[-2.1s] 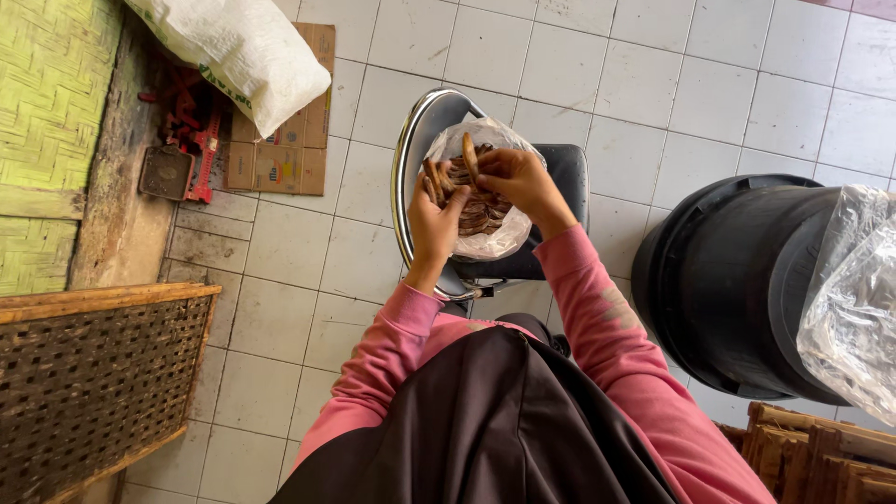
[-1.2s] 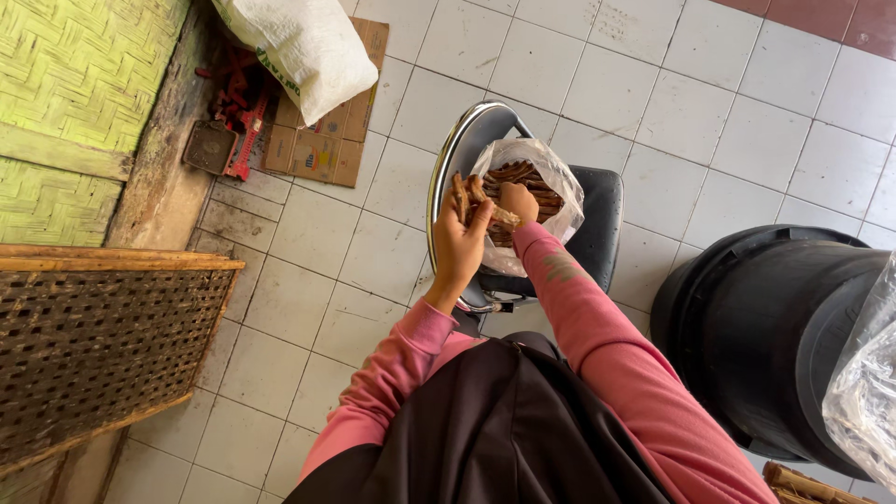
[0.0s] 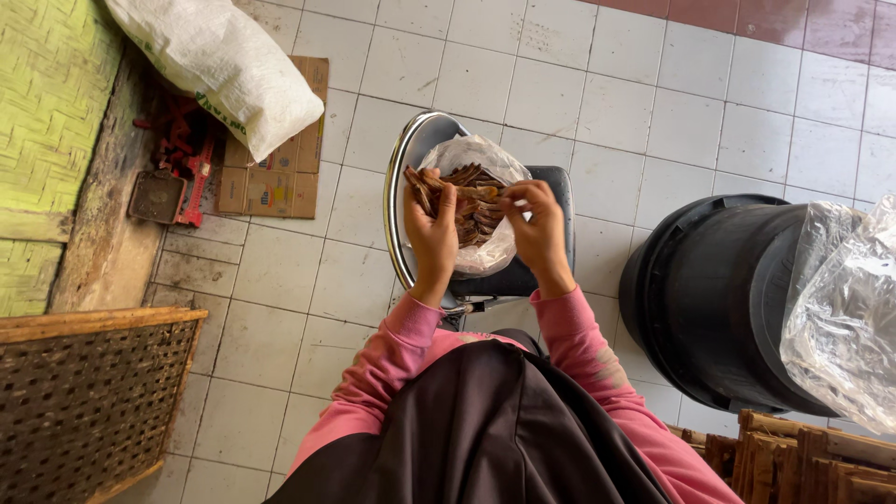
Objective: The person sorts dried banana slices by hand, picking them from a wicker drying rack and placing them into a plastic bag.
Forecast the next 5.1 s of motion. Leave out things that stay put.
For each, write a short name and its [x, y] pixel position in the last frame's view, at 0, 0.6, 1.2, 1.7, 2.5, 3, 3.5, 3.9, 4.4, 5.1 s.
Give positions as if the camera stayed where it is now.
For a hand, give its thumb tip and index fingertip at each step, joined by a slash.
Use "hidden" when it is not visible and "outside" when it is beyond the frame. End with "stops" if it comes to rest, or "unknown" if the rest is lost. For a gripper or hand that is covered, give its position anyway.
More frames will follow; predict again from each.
bunch of dried banana slices: [427, 189] [448, 187] [414, 189] [423, 191] [391, 195] [409, 193] [424, 190] [449, 203] hidden hidden
left hand: [449, 185]/[434, 170] [465, 194]/[447, 173] [422, 190]/[417, 177] [429, 189]/[424, 179] [410, 192]/[378, 177] [414, 197]/[406, 176] [424, 194]/[419, 171] [386, 186]/[368, 168] [382, 199]/[368, 184] [548, 214]/[544, 187]
right hand: [504, 202]/[505, 198] [491, 200]/[486, 189] [466, 200]/[462, 194] [467, 200]/[464, 192] [474, 198]/[470, 192] [469, 213]/[474, 203] [454, 192]/[440, 183] [456, 212]/[451, 202] [453, 218]/[447, 218] [528, 230]/[530, 213]

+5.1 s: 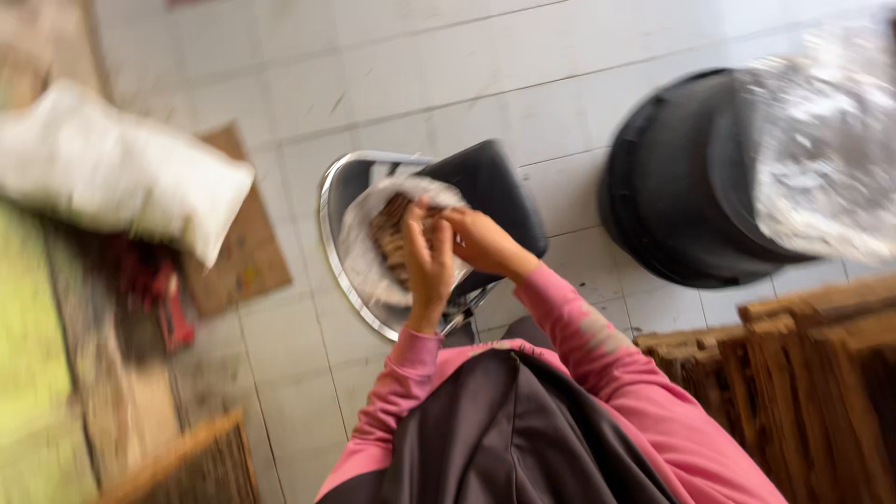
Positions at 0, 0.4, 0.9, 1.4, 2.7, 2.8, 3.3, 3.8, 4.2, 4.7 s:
bunch of dried banana slices: hidden hidden outside outside outside outside outside [808, 206] [481, 226] [426, 260]
left hand: [442, 224]/[427, 201] [693, 317]/[705, 290] outside outside outside outside outside [777, 177]/[824, 192] [478, 204]/[489, 199] [425, 248]/[416, 235]
right hand: [440, 242]/[434, 226] [839, 312]/[883, 299] outside outside outside outside outside [771, 217]/[788, 194] [492, 207]/[481, 198] [445, 261]/[430, 224]

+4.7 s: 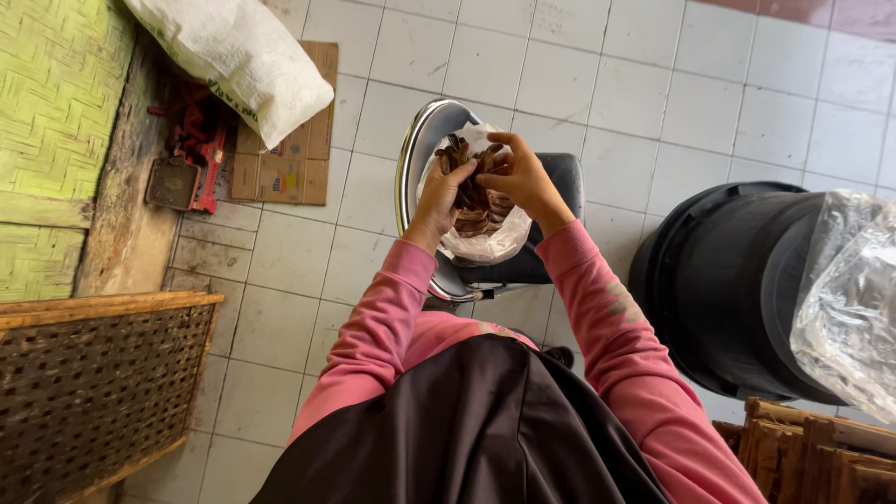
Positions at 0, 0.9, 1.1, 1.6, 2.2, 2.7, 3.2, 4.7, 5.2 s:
bunch of dried banana slices: [466, 168] [444, 186] [461, 180] [483, 174] [461, 179] [464, 179] [464, 179] [455, 198] [458, 196]
left hand: [471, 161]/[469, 147] [457, 188]/[451, 180] [474, 189]/[468, 174] [499, 180]/[489, 171] [476, 184]/[463, 173] [477, 187]/[468, 179] [481, 188]/[471, 177] [469, 208]/[456, 191] [468, 211]/[457, 190]
right hand: [481, 182]/[487, 142] [468, 222]/[468, 213] [466, 206]/[458, 199] [479, 203]/[476, 181] [495, 202]/[491, 192] [478, 217]/[479, 206] [479, 214]/[481, 206] [479, 223]/[477, 220] [479, 214]/[475, 215]

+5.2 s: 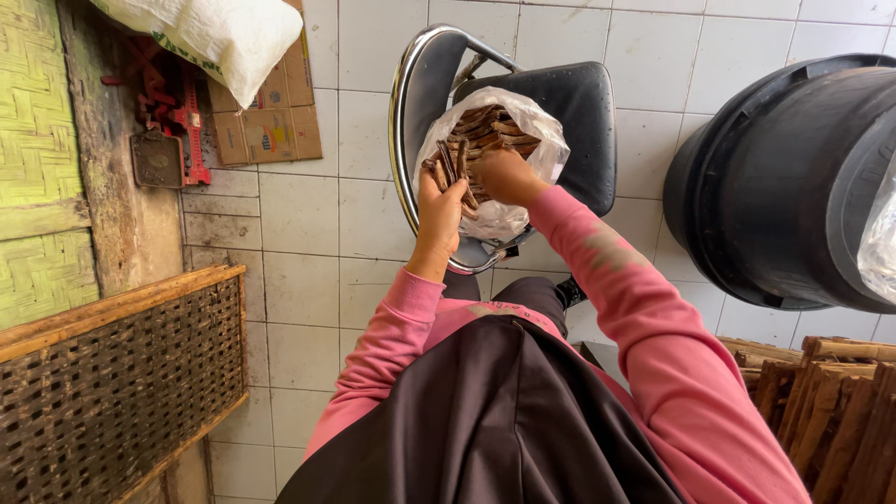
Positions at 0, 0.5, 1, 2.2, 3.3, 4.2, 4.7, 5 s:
bunch of dried banana slices: [448, 165] [440, 174] [443, 193] [478, 205] [604, 376] outside outside outside
left hand: [463, 179]/[449, 155] [461, 184]/[448, 160] [465, 203]/[449, 169] [492, 229]/[491, 185] [595, 401]/[614, 397] [607, 485]/outside [606, 486]/outside [609, 501]/outside
right hand: [478, 176]/[475, 178] [485, 148]/[480, 146] [473, 205]/[475, 201] [604, 224]/[601, 215] [586, 476]/[592, 476] [553, 444]/[563, 452] [572, 403]/[572, 407] [570, 413]/[565, 407]

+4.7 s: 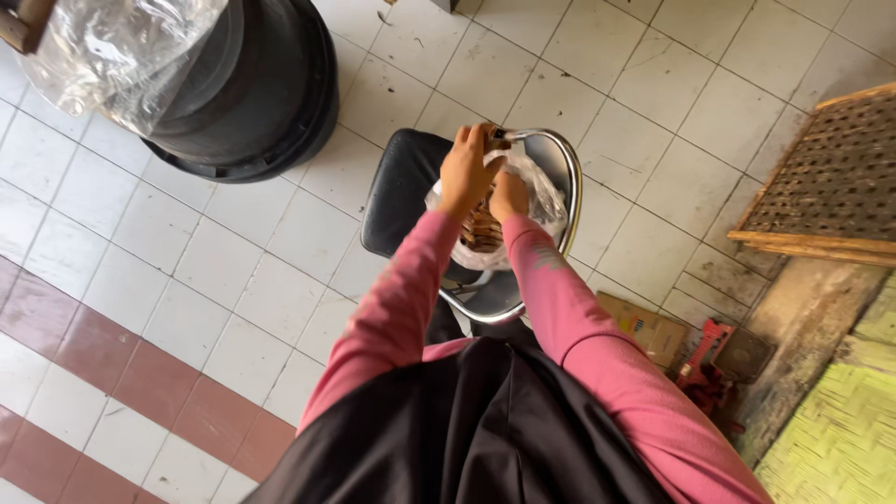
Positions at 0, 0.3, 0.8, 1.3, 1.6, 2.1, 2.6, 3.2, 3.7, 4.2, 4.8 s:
bunch of dried banana slices: [491, 139] [489, 164] [485, 173] [491, 168] [504, 163] [511, 175] [493, 170] [491, 227] [486, 216] [480, 200] [488, 186]
left hand: [497, 163]/[492, 136] [501, 175]/[493, 156] [501, 189]/[491, 169] [507, 178]/[501, 161] [513, 174]/[504, 157] [512, 195]/[507, 161] [495, 180]/[492, 160] [491, 231]/[490, 210] [489, 224]/[489, 203] [495, 204]/[491, 188] [502, 196]/[494, 176]
right hand: [495, 188]/[496, 180] [500, 175]/[502, 178] [509, 189]/[507, 182] [512, 177]/[514, 164] [525, 178]/[525, 167] [531, 186]/[521, 170] [517, 192]/[517, 185] [532, 208]/[533, 209] [520, 203]/[520, 202] [507, 206]/[504, 200] [524, 192]/[528, 187]

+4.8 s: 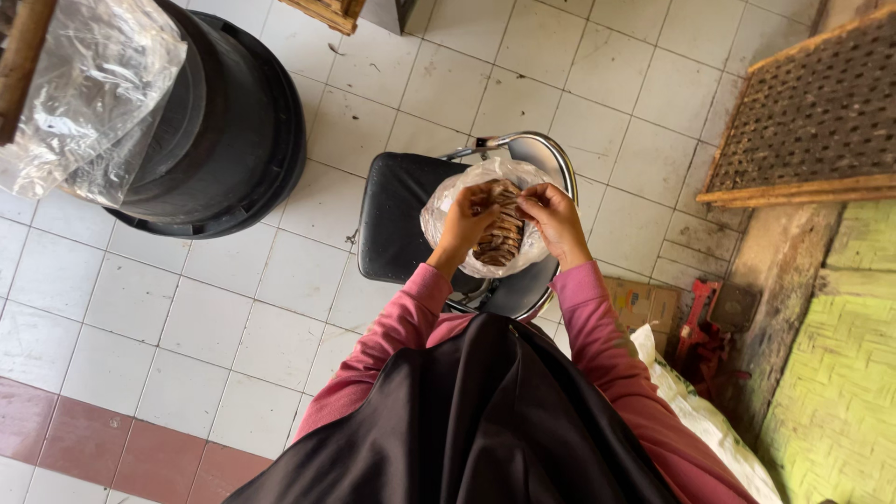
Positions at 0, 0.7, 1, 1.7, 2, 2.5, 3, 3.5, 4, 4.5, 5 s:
bunch of dried banana slices: [486, 200] [505, 109] [506, 109] [511, 104] [496, 98] hidden hidden hidden hidden hidden [471, 233]
left hand: [500, 208]/[491, 189] [503, 127]/[510, 104] [502, 123]/[510, 105] [506, 119]/[514, 96] [502, 117]/[504, 87] [516, 99]/[524, 70] [535, 96]/[547, 86] [542, 96]/[555, 77] [540, 86]/[552, 70] [540, 98]/[545, 67] [475, 247]/[471, 228]
right hand: [522, 202]/[525, 196] [497, 160]/[499, 150] [504, 146]/[510, 142] [492, 153]/[504, 139] [508, 146]/[513, 134] [518, 142]/[519, 135] [526, 112]/[544, 115] [549, 122]/[555, 124] [501, 129]/[527, 106] [526, 124]/[521, 119] [546, 246]/[535, 242]

